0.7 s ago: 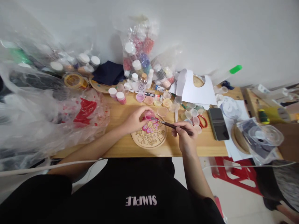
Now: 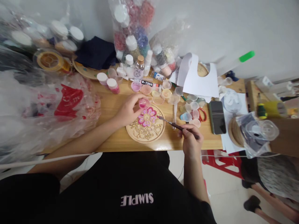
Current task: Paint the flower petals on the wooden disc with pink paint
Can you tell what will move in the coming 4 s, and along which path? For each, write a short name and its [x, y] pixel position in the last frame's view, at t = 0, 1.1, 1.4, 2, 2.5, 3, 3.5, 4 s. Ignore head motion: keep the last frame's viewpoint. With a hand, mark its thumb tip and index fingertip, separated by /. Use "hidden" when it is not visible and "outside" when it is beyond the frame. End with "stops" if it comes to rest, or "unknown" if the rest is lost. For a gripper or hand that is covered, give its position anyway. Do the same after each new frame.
palette knife with dark handle: [178, 127] [176, 129] [176, 126] [174, 121] stops
right hand: [182, 129]/[181, 128] [179, 130]/[176, 129] [178, 127]/[173, 127] [175, 121]/[170, 124] stops

